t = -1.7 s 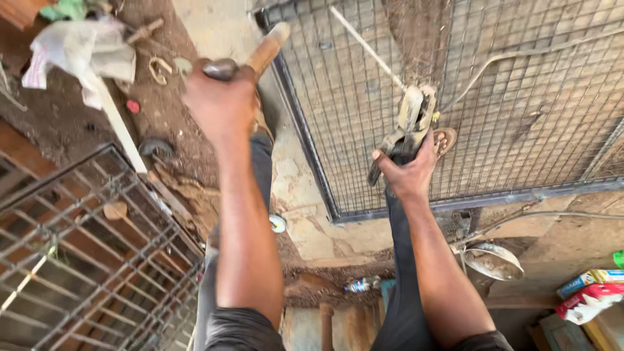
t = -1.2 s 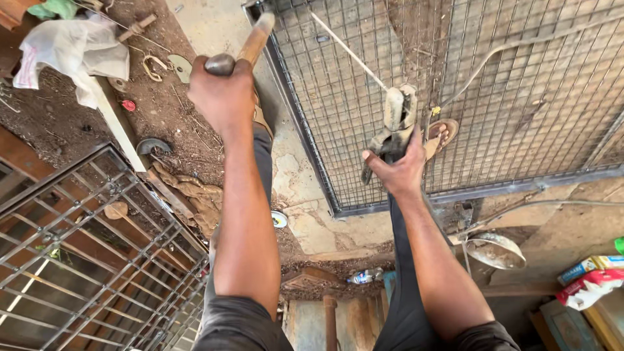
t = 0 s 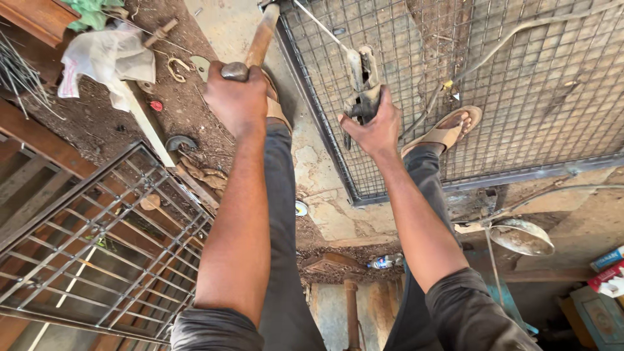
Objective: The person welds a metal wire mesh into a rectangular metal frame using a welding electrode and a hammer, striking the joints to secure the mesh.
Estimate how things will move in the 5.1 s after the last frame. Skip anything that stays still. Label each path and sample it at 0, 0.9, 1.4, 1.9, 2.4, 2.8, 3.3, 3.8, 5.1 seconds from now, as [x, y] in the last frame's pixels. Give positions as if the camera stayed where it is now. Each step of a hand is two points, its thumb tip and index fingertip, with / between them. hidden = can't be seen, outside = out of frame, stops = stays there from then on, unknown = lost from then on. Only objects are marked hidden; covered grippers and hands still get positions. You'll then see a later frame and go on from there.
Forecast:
wooden-handled hammer: [255, 51] [251, 41] [254, 38] [254, 37] [253, 37] [253, 36] [252, 36] [254, 36] [281, 90]
welding electrode holder with rod: [363, 90] [368, 82] [370, 78] [373, 75] [374, 72] [375, 72] [375, 68] [361, 73] [389, 97]
left hand: [249, 70]/[226, 65] [242, 52]/[213, 49] [242, 51]/[215, 48] [241, 49]/[216, 47] [241, 48]/[208, 42] [244, 48]/[209, 42] [241, 47]/[206, 41] [242, 48]/[209, 40] [280, 107]/[264, 102]
right hand: [341, 114]/[371, 88] [344, 108]/[368, 86] [348, 103]/[370, 78] [350, 99]/[371, 80] [352, 97]/[373, 76] [352, 96]/[372, 77] [352, 95]/[372, 75] [341, 102]/[365, 78] [362, 121]/[388, 96]

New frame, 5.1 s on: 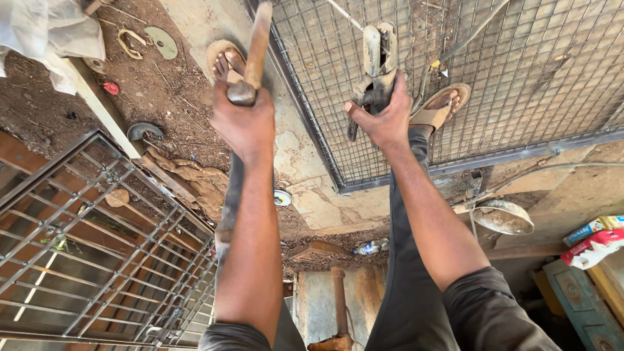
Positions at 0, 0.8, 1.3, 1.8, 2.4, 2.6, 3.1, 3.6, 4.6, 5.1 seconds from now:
wooden-handled hammer: [253, 66] [246, 70] [287, 119] [292, 123] [281, 127] [275, 125] [278, 109] [272, 107] stops
welding electrode holder with rod: [377, 74] [385, 109] [423, 159] [457, 144] [352, 77] [349, 68] [363, 52] [350, 49] [345, 52] [349, 46]
left hand: [254, 87]/[235, 81] [242, 93]/[224, 89] [290, 139]/[273, 137] [294, 139]/[281, 141] [290, 146]/[278, 150] [284, 142]/[273, 147] [288, 125]/[277, 130] [277, 121]/[263, 127] [277, 120]/[256, 124] [276, 119]/[255, 122]
right hand: [348, 103]/[377, 73] [355, 134]/[384, 105] [391, 187]/[413, 158] [424, 180]/[446, 136] [361, 122]/[376, 74] [359, 108]/[367, 59] [371, 91]/[372, 44] [360, 86]/[361, 31] [351, 91]/[356, 45] [352, 80]/[355, 32]

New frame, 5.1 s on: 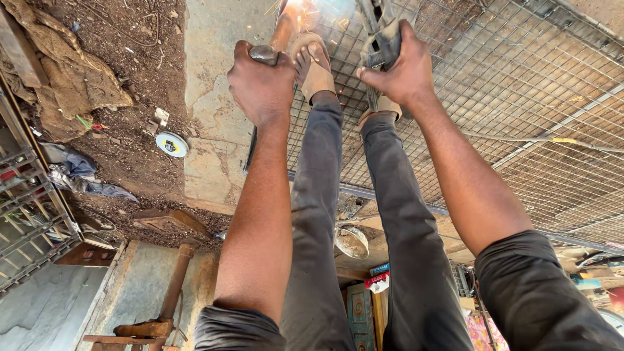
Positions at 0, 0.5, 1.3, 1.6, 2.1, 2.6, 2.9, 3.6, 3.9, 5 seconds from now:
wooden-handled hammer: [279, 39] [282, 48] [282, 115] [275, 108] [269, 107] [270, 107] [269, 108] [268, 109] [271, 116] [267, 155]
welding electrode holder with rod: [380, 41] [386, 55] [369, 80] [355, 80] [346, 77] [346, 79] [345, 79] [342, 81] [340, 86] [334, 141]
left hand: [279, 58]/[249, 45] [290, 65]/[266, 66] [293, 129]/[282, 134] [283, 121]/[264, 124] [274, 120]/[252, 117] [274, 122]/[249, 120] [276, 123]/[251, 121] [275, 122]/[249, 120] [275, 123]/[251, 120] [276, 163]/[259, 161]
right hand: [363, 72]/[391, 33] [364, 89]/[390, 48] [364, 107]/[375, 74] [347, 109]/[360, 75] [342, 108]/[354, 69] [341, 108]/[353, 68] [340, 109]/[354, 71] [340, 111]/[352, 68] [340, 116]/[351, 81] [345, 160]/[341, 136]

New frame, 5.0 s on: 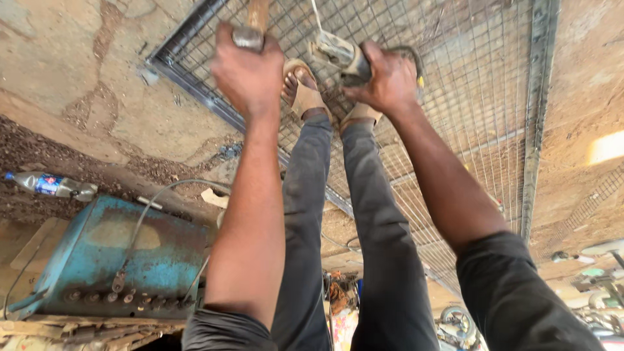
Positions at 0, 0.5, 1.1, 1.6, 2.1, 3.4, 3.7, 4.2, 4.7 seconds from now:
wooden-handled hammer: [254, 21] [251, 7] [250, 3] outside [246, 0] [221, 41] [217, 35] [215, 27] [212, 35]
welding electrode holder with rod: [347, 59] [335, 56] [331, 56] [329, 57] [329, 56] [314, 70] [311, 71] [311, 65] [310, 71]
left hand: [262, 43]/[231, 27] [259, 27]/[216, 3] [259, 19]/outside [255, 14]/outside [252, 16]/outside [237, 63]/[209, 56] [228, 58]/[199, 49] [226, 44]/[191, 31] [195, 39]/[179, 49]
right hand: [346, 93]/[365, 53] [341, 80]/[350, 47] [339, 79]/[346, 48] [337, 81]/[345, 49] [337, 79]/[345, 48] [320, 97]/[323, 61] [318, 96]/[320, 60] stops

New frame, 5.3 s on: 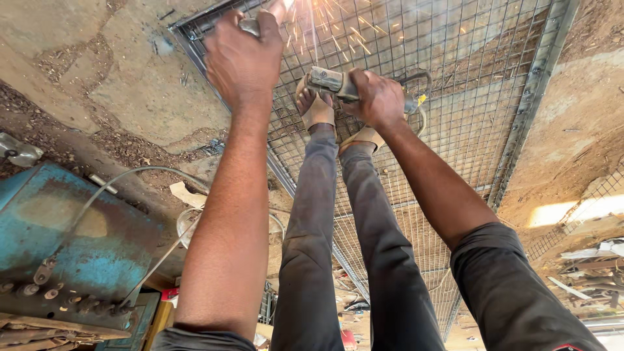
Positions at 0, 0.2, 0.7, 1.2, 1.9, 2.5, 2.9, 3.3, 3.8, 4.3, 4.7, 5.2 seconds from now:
wooden-handled hammer: [271, 16] [271, 13] [273, 16] [272, 46] [240, 66] [257, 51] [255, 36] [252, 36] [254, 35] [253, 35] [250, 38] [249, 40]
welding electrode holder with rod: [341, 85] [341, 84] [341, 80] [352, 97] [316, 97] [325, 92] [324, 86] stops
left hand: [260, 14]/[236, 17] [266, 16]/[239, 15] [269, 20]/[242, 19] [270, 60]/[256, 58] [238, 75]/[230, 75] [257, 60]/[244, 60] [257, 42]/[239, 42] [244, 42]/[225, 39] [246, 43]/[227, 40] [246, 42]/[226, 40] [241, 43]/[222, 42] [246, 46]/[226, 45]
right hand: [344, 106]/[355, 78] [344, 104]/[354, 76] [343, 105]/[353, 73] [348, 120]/[361, 89] [314, 117]/[328, 93] [327, 114]/[337, 83] [326, 108]/[336, 77] [328, 108]/[334, 78] [329, 106]/[336, 78] [328, 104]/[337, 76] [326, 104]/[335, 75] [324, 107]/[333, 72]

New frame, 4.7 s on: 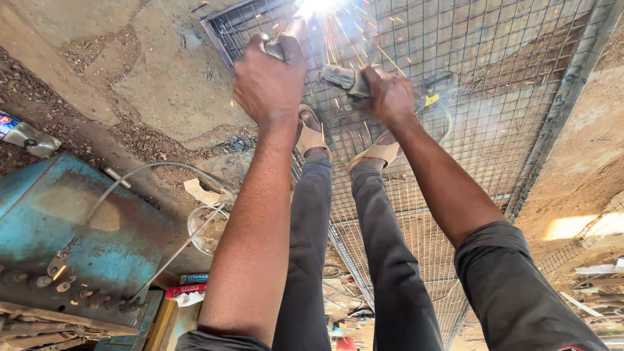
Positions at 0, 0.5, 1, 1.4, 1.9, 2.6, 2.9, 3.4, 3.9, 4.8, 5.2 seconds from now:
wooden-handled hammer: [290, 32] [288, 35] [286, 67] [262, 68] [258, 47] [256, 51] [255, 53] [255, 53] [256, 55] [246, 86] [241, 76]
welding electrode holder with rod: [351, 82] [355, 84] [356, 88] [336, 88] [328, 81] [324, 84] [322, 83] [321, 80] [321, 79] [326, 93] [312, 85]
left hand: [282, 37]/[260, 36] [286, 40]/[264, 39] [289, 75]/[278, 75] [261, 77]/[255, 82] [253, 62]/[233, 60] [252, 62]/[233, 61] [252, 62]/[234, 62] [251, 63]/[233, 61] [253, 64]/[235, 63] [245, 96]/[239, 99] [244, 90]/[239, 92]
right hand: [354, 105]/[365, 75] [352, 108]/[364, 72] [351, 110]/[367, 85] [337, 113]/[348, 85] [332, 107]/[340, 77] [327, 107]/[337, 77] [326, 106]/[334, 75] [324, 107]/[334, 74] [323, 106]/[334, 75] [332, 114]/[336, 84] [318, 110]/[324, 78]

